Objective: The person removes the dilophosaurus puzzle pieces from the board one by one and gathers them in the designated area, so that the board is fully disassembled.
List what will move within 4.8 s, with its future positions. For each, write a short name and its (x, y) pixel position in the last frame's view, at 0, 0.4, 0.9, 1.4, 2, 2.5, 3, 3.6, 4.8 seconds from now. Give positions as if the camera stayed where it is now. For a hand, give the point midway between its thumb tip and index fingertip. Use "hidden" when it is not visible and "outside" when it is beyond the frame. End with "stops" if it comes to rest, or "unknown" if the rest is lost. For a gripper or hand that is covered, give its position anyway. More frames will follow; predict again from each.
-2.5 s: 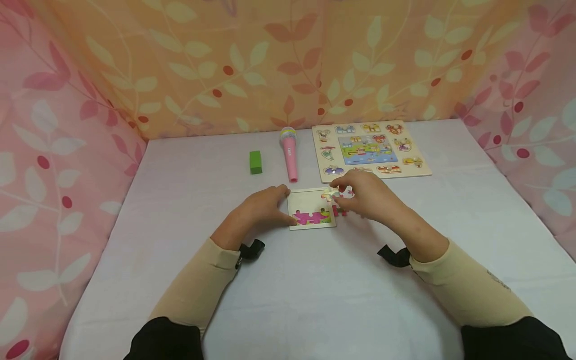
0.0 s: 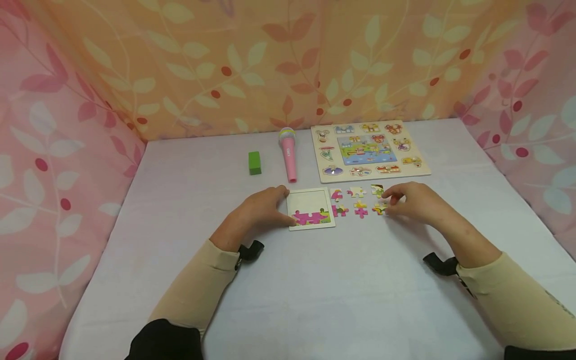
pink and green corner jigsaw piece: (300, 218) (300, 218) (300, 218) (300, 218) (300, 218) (297, 217) (297, 217) (305, 212) (335, 212)
right hand: (385, 206) (381, 196) (360, 184) (323, 185) (292, 205) (298, 219) (298, 218) (304, 212) (338, 217)

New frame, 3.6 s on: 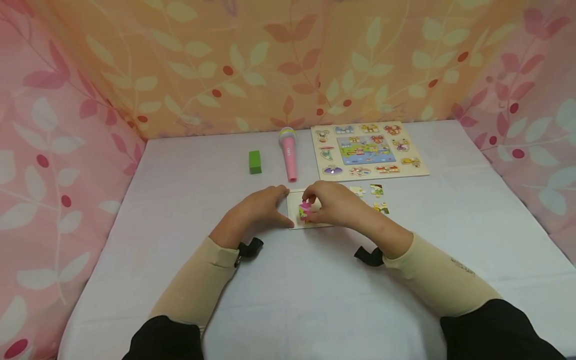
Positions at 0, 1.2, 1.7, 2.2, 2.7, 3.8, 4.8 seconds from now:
pink and green corner jigsaw piece: (305, 211) (335, 211) (332, 211) (329, 214) (335, 218) (343, 230) (344, 232)
right hand: (305, 211) (339, 216) (333, 215) (327, 216) (339, 223) (348, 235) (325, 209)

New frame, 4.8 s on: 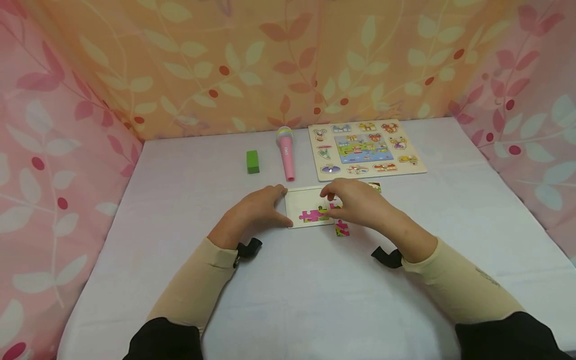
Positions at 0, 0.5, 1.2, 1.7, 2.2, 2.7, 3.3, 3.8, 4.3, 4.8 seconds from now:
mostly pink jigsaw piece: (311, 216) (311, 216) (308, 215) (310, 215) (322, 208) (346, 206) (365, 220) (362, 227) stops
right hand: (323, 208) (310, 217) (310, 218) (311, 217) (324, 212) (350, 210) (369, 224) (365, 229) (366, 227) (356, 207)

